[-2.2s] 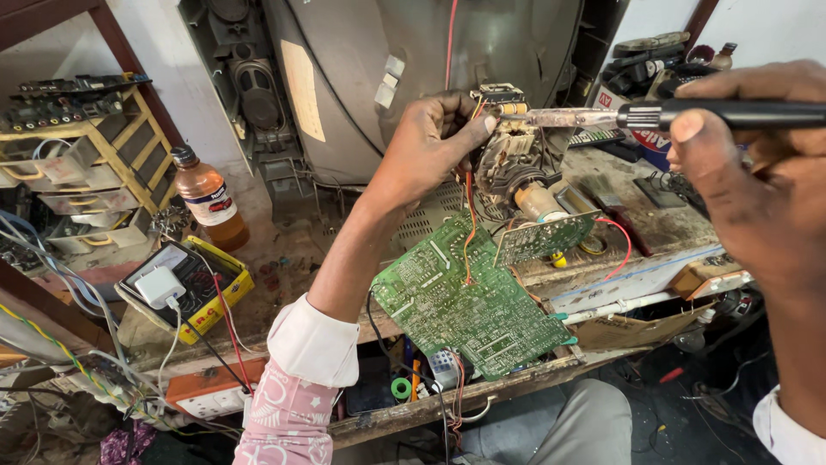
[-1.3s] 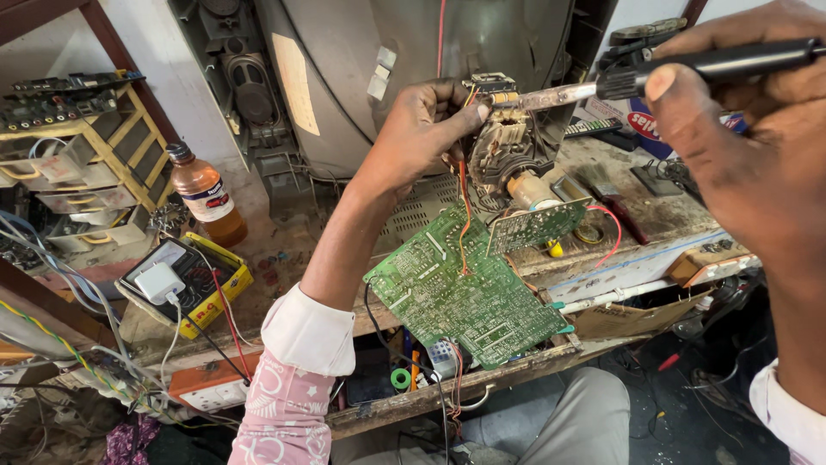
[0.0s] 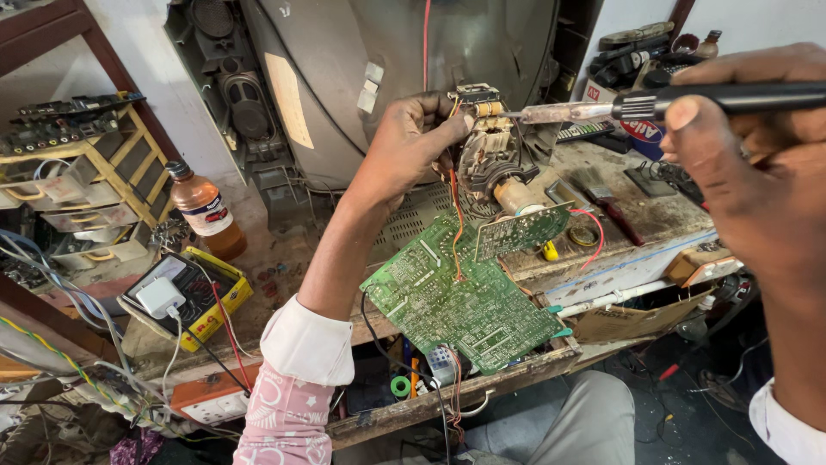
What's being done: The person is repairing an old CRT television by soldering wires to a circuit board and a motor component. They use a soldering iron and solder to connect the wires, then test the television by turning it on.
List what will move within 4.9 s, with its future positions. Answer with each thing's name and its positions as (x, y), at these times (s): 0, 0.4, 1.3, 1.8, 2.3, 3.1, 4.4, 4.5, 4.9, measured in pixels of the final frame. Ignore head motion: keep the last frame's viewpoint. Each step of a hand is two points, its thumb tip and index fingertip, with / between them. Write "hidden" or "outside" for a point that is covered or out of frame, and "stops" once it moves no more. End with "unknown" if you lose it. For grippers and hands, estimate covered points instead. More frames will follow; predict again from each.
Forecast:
black-handled soldering iron: (658, 105) (627, 101) (562, 53) (554, 50) (573, 55) (616, 64) (699, 123) (700, 124) (703, 131)
red and orange wire pair: (454, 191) (454, 189) (453, 190) (453, 188) (454, 189) (453, 189) (452, 195) (453, 195) (457, 212)
left hand: (469, 120)/(467, 128) (468, 119)/(464, 129) (469, 116)/(471, 126) (468, 116)/(471, 125) (467, 115)/(472, 125) (467, 113)/(467, 127) (471, 144)/(457, 128) (471, 143)/(459, 124) (484, 135)/(478, 118)
right hand: (681, 114)/(695, 99) (641, 110)/(655, 92) (611, 43)/(636, 84) (591, 40)/(616, 80) (601, 52)/(608, 45) (656, 85)/(657, 57) (722, 139)/(736, 123) (725, 139)/(731, 121) (736, 151)/(749, 139)

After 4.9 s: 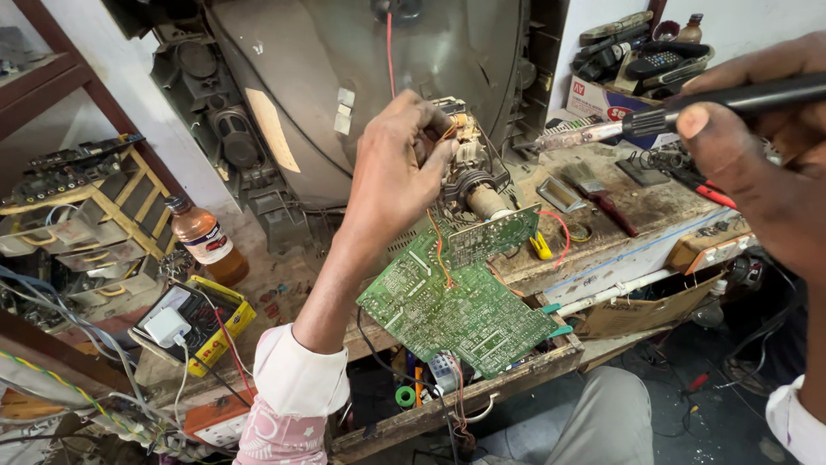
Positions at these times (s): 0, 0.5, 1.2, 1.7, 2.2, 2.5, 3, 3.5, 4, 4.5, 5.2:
black-handled soldering iron: (662, 119) (663, 126) (626, 138) (615, 137) (611, 135) (612, 133) (612, 139) (609, 147) (635, 146) (654, 148) (666, 147)
red and orange wire pair: (432, 220) (447, 214) stops
left hand: (449, 143)/(442, 128) (461, 128)/(450, 122) (462, 129)/(454, 122) (462, 129)/(453, 124) (465, 129)/(454, 123) (463, 130)/(454, 123) (469, 124)/(454, 123) stops
right hand: (693, 136)/(709, 122) (693, 133)/(709, 123) (666, 143)/(660, 137) (652, 140)/(645, 135) (651, 136)/(641, 132) (653, 134)/(648, 129) (648, 143)/(644, 135) (642, 153)/(643, 143) (676, 157)/(675, 141) (700, 159)/(693, 155) (712, 165)/(710, 157)

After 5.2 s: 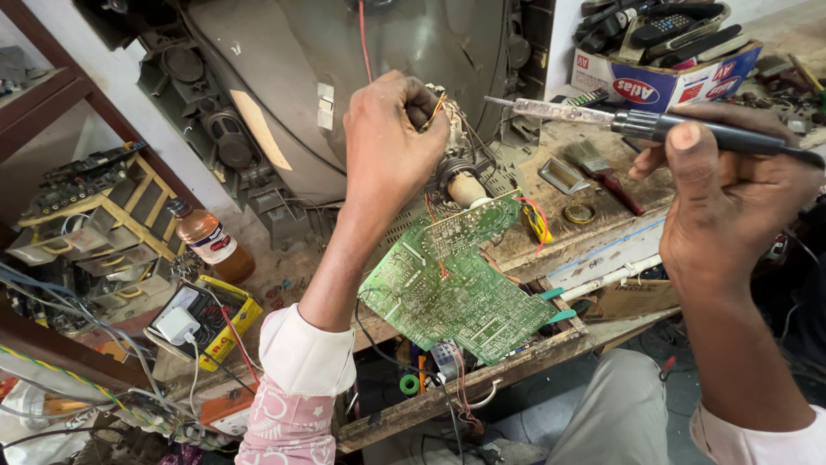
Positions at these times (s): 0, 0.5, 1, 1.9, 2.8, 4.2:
black-handled soldering iron: (638, 124) (640, 123) (644, 126) (634, 127) (612, 55) (542, 35)
left hand: (438, 113)/(428, 112) (441, 110)/(428, 112) (440, 111)/(429, 113) (391, 147)/(390, 150) (397, 114)/(397, 116) (406, 109)/(402, 117)
right hand: (683, 140)/(685, 132) (686, 139)/(686, 132) (691, 137)/(688, 129) (677, 144)/(681, 135) (665, 77)/(665, 67) (580, 32)/(593, 16)

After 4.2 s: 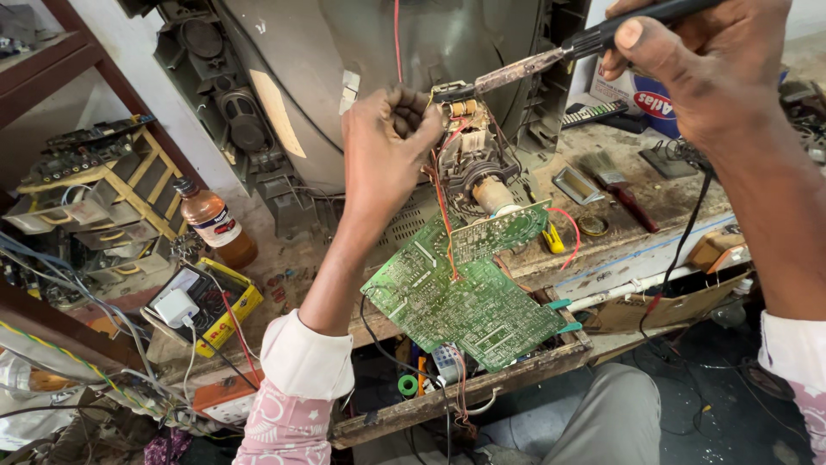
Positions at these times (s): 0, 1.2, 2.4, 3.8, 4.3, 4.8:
right hand: (630, 43)/(644, 27) (621, 42)/(623, 27) (617, 53)/(619, 52) (616, 46)/(613, 45) (637, 59)/(656, 65) (621, 58)/(650, 74)

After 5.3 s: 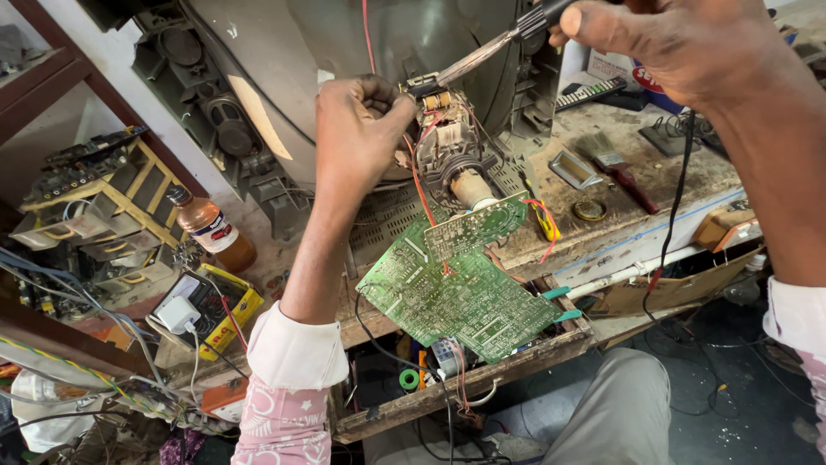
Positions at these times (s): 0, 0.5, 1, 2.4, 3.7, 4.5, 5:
black-handled soldering iron: (537, 19) (549, 24) (585, 17) (651, 19) (601, 323) (561, 327) (545, 315)
red and orange wire pair: (418, 185) (419, 184) (419, 183) (421, 175) (421, 175) (420, 166) (414, 166)
large green circuit board: (450, 288) (450, 288) (450, 288) (450, 288) (459, 294) (444, 292) (431, 286)
left hand: (405, 99)/(404, 111) (404, 100)/(404, 111) (405, 100)/(404, 111) (417, 102)/(414, 94) (408, 99)/(400, 91) (431, 88)/(425, 83) (432, 88)/(429, 87)
right hand: (585, 35)/(600, 36) (594, 33)/(600, 28) (649, 42)/(665, 54) (704, 28)/(703, 0) (536, 364)/(586, 338) (505, 365)/(547, 337) (488, 347)/(531, 320)

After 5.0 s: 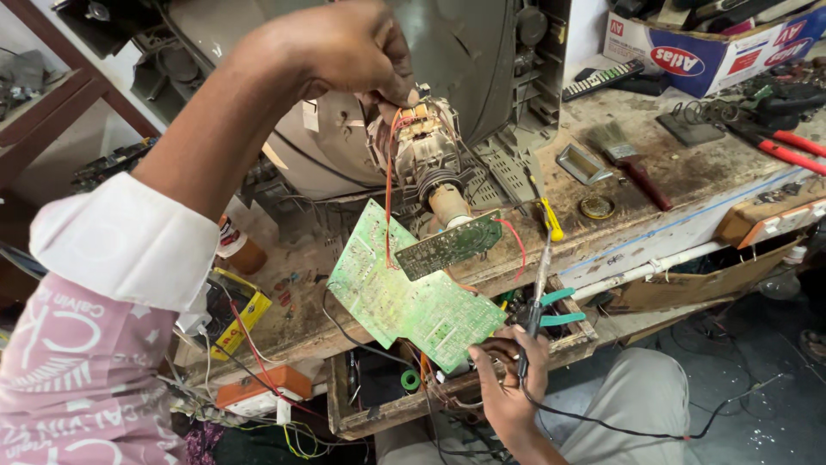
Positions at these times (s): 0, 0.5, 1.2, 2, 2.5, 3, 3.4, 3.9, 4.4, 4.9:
black-handled soldering iron: (533, 323) (533, 322) (663, 272) (579, 45) (579, 50) (571, 53) (565, 58) (560, 62) (563, 66) (573, 53)
large green circuit board: (410, 297) (412, 294) (429, 293) stops
right hand: (476, 354)/(516, 328) (478, 357)/(516, 327) (631, 314)/(638, 298) (642, 8)/(619, 39) (634, 27)/(629, 24) (618, 41)/(614, 35) (613, 44)/(608, 38) (605, 50)/(608, 40) (613, 62)/(615, 36) (634, 29)/(626, 48)

